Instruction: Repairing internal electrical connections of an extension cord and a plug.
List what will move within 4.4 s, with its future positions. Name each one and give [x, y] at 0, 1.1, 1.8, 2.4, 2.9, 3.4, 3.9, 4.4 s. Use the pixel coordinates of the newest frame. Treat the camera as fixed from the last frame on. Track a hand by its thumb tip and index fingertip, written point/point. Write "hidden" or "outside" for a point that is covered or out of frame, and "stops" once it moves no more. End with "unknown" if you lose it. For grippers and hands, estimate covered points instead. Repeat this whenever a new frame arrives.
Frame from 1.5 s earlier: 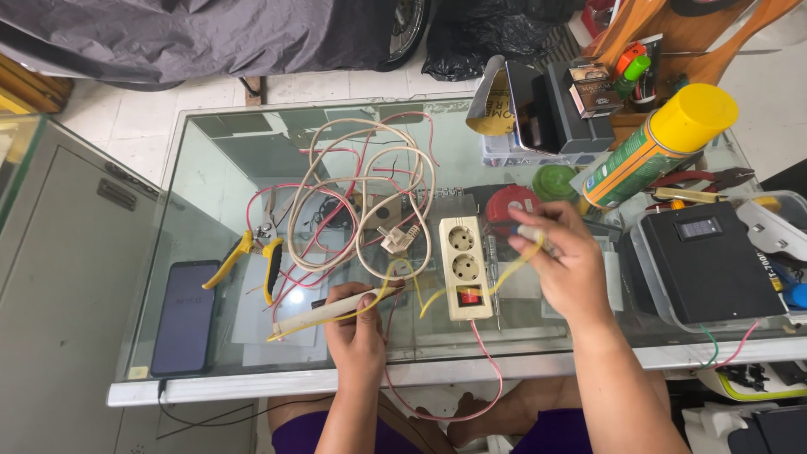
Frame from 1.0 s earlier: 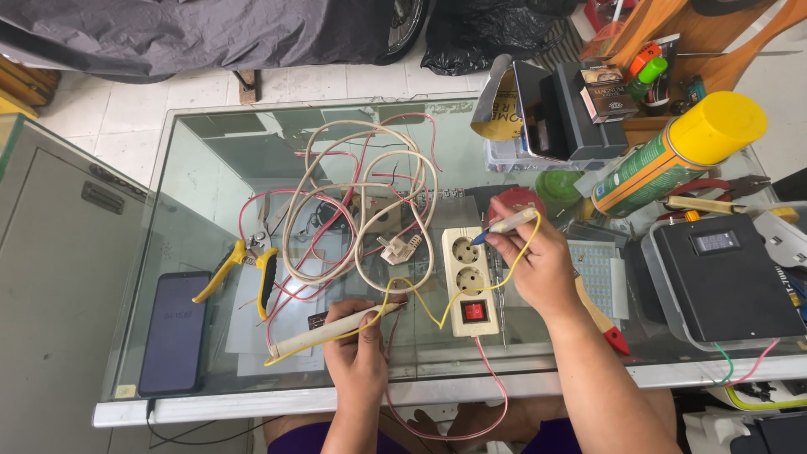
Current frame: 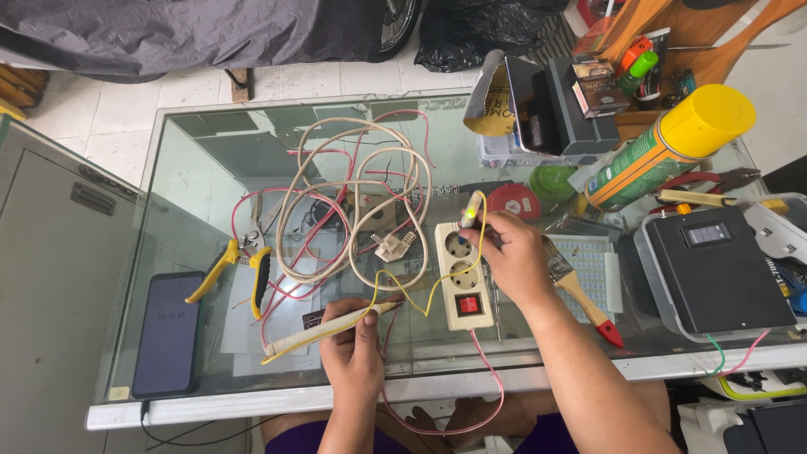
two-probe tester with yellow wire: [328, 329] [328, 335] [325, 336] [328, 336] [326, 337] [348, 387] [509, 433] [615, 341]
left hand: [369, 313]/[370, 315] [370, 316]/[372, 317] [371, 318]/[371, 319] [371, 318]/[374, 318] [369, 323]/[370, 317] [397, 374]/[394, 349] [488, 406]/[529, 353] [575, 428]/[573, 369]
right hand: [462, 234]/[466, 218] [486, 270]/[489, 255] [470, 266]/[474, 250] [468, 267]/[473, 254] [537, 315]/[533, 304] [420, 368]/[413, 356] [526, 387]/[500, 351] [611, 329]/[606, 314]

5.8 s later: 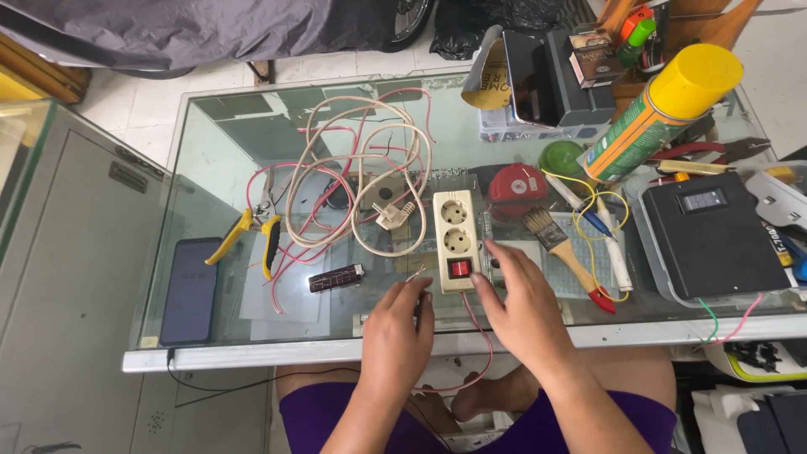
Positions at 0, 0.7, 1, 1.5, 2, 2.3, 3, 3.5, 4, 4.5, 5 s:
cream power strip with red switch: [456, 240] [443, 227] [457, 237] [478, 247] [477, 254] [473, 252] [498, 275] [495, 266] [511, 238] [580, 274] [580, 283]
left hand: [423, 301]/[431, 284] [442, 323]/[445, 279] [444, 307]/[437, 271] [459, 294]/[454, 251] [452, 300]/[454, 255] [475, 299]/[443, 252] [481, 320]/[466, 267] [469, 317]/[460, 260] [478, 295]/[474, 253] [427, 295]/[439, 261] [460, 248]/[471, 238]
right hand: [475, 276]/[485, 239] [427, 253]/[472, 197] [445, 249]/[463, 222] [482, 250]/[471, 224] [471, 267]/[470, 238] [464, 261]/[469, 235] [561, 206]/[514, 230] [595, 202]/[522, 214] [477, 242]/[483, 222] [581, 278]/[568, 240] [584, 285]/[575, 252]

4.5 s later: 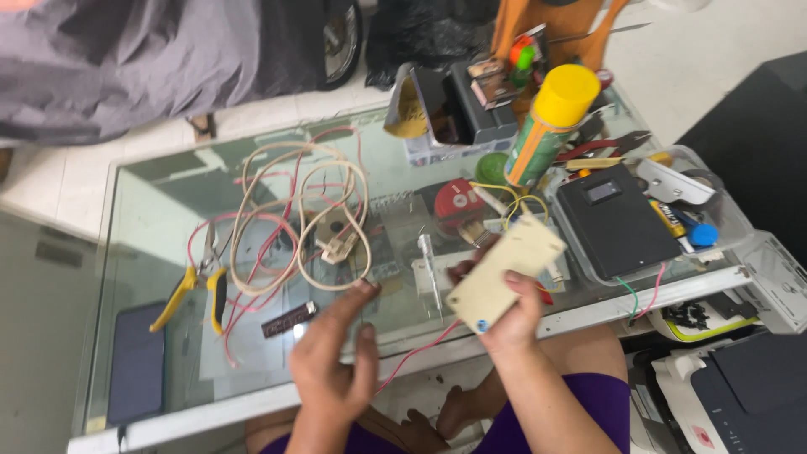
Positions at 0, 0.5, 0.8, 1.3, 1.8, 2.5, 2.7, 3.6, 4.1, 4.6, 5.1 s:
cream power strip with red switch: [506, 274] [514, 281] [508, 280] [502, 285] [498, 299] [493, 293] [488, 294] stops
left hand: [363, 322]/[368, 288] [401, 270]/[409, 259] [395, 223]/[403, 216] [398, 216]/[399, 211] [488, 261]/[503, 254] [486, 256]/[497, 246] [478, 253]/[489, 242] [475, 253]/[476, 243] [485, 251]/[485, 247] [487, 257]/[485, 252] [487, 258]/[491, 253]
right hand: [505, 278]/[491, 245] [516, 282]/[505, 253] [507, 284]/[497, 254] [502, 289]/[489, 254] [495, 308]/[482, 268] [479, 300]/[473, 268] [479, 300]/[470, 270] [472, 306]/[459, 271] [488, 303]/[465, 272] [486, 309]/[465, 277] [476, 305]/[472, 268]

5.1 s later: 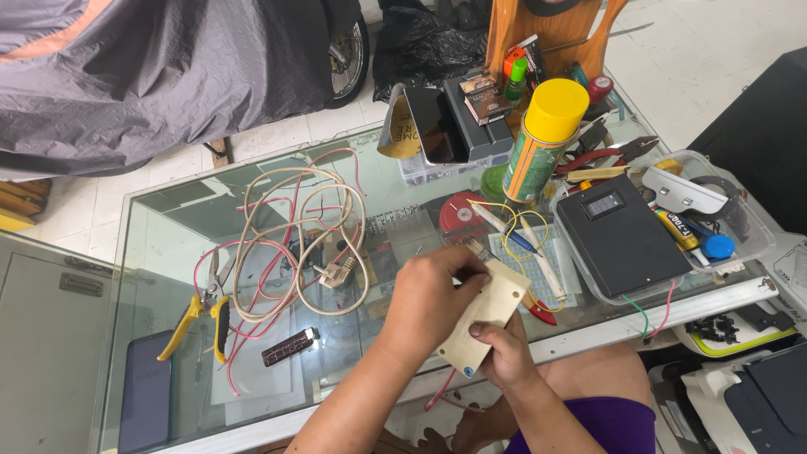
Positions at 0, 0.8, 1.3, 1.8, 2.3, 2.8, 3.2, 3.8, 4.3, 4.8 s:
cream power strip with red switch: [484, 318] [490, 320] [494, 321] [490, 320] [489, 319] [495, 322] [492, 322] [495, 313] [470, 327] [443, 327]
clear-handled screwdriver: [423, 269] [423, 269] [423, 269] [423, 269] [423, 269] [423, 269] [423, 269] [426, 272] [376, 279] [365, 313]
left hand: [481, 281]/[484, 275] [477, 287]/[482, 279] [485, 292]/[480, 281] [480, 284]/[473, 280] [478, 285]/[472, 282] [480, 292]/[477, 278] [476, 287]/[478, 278] [436, 289]/[420, 287] [379, 298]/[397, 293] [391, 310]/[395, 319]
right hand: [475, 327]/[471, 287] [479, 334]/[473, 301] [485, 335]/[479, 296] [479, 333]/[473, 304] [479, 333]/[473, 304] [488, 333]/[478, 293] [487, 330]/[476, 291] [499, 309]/[470, 263] [464, 317]/[441, 295] [427, 327]/[410, 305]

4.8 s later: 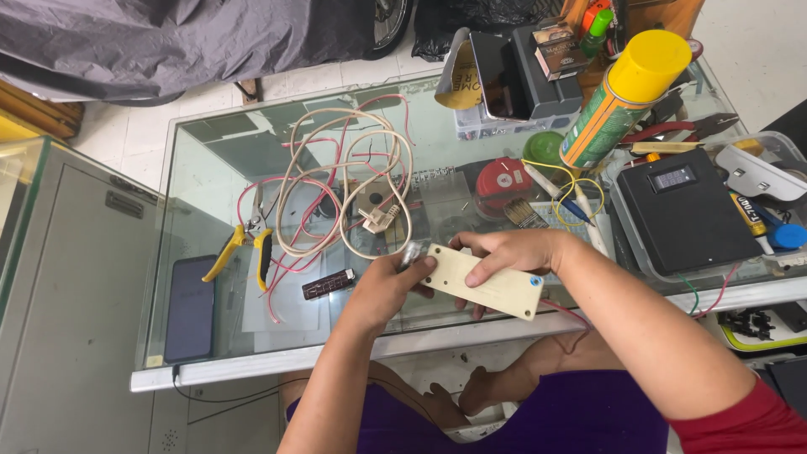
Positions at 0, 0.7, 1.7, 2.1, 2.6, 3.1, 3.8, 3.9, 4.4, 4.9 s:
cream power strip with red switch: [483, 281] [457, 286] [455, 271] stops
clear-handled screwdriver: [411, 256] [405, 286] [415, 300] stops
small metal screw: [465, 206] [465, 206] [465, 206] [462, 207] [489, 240] hidden hidden hidden hidden hidden
left hand: [435, 257]/[435, 268] [415, 288]/[405, 298] [416, 308]/[407, 255] stops
right hand: [470, 278]/[451, 257] [471, 305]/[460, 291] [485, 227]/[473, 225] [471, 211]/[467, 212] [498, 241]/[491, 237] [515, 222]/[498, 202] [511, 261]/[508, 255] [511, 272]/[509, 266] [509, 274]/[499, 262] [562, 209]/[555, 209]

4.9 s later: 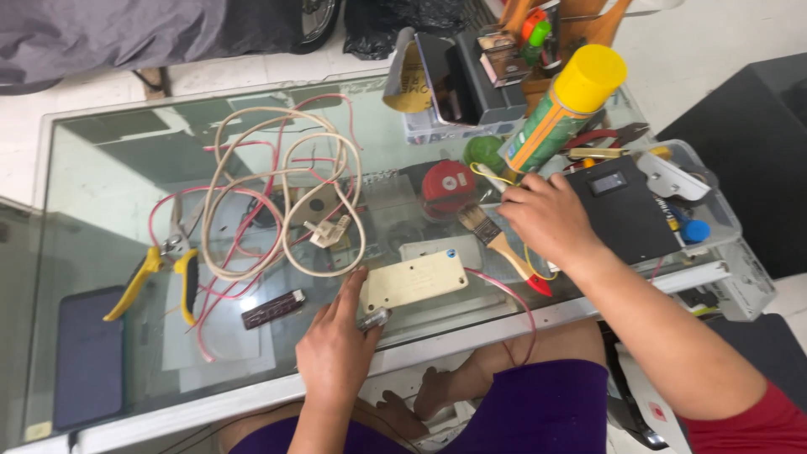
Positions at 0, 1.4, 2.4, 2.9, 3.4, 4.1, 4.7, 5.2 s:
clear-handled screwdriver: [373, 320] [373, 317] [369, 315] [321, 232] [337, 228] [352, 238] hidden hidden
left hand: [373, 329]/[360, 272] [373, 327]/[350, 273] [386, 321]/[345, 264] [314, 232]/[331, 211] [336, 230]/[352, 213] [340, 247]/[355, 226] [380, 245]/[378, 224] [372, 246]/[376, 224]
right hand: [509, 214]/[503, 213] [364, 272]/[354, 275] [383, 286]/[373, 281] [379, 285]/[367, 276] [377, 287]/[365, 281] [374, 300]/[366, 280] [383, 307]/[376, 272] [365, 302]/[370, 250]

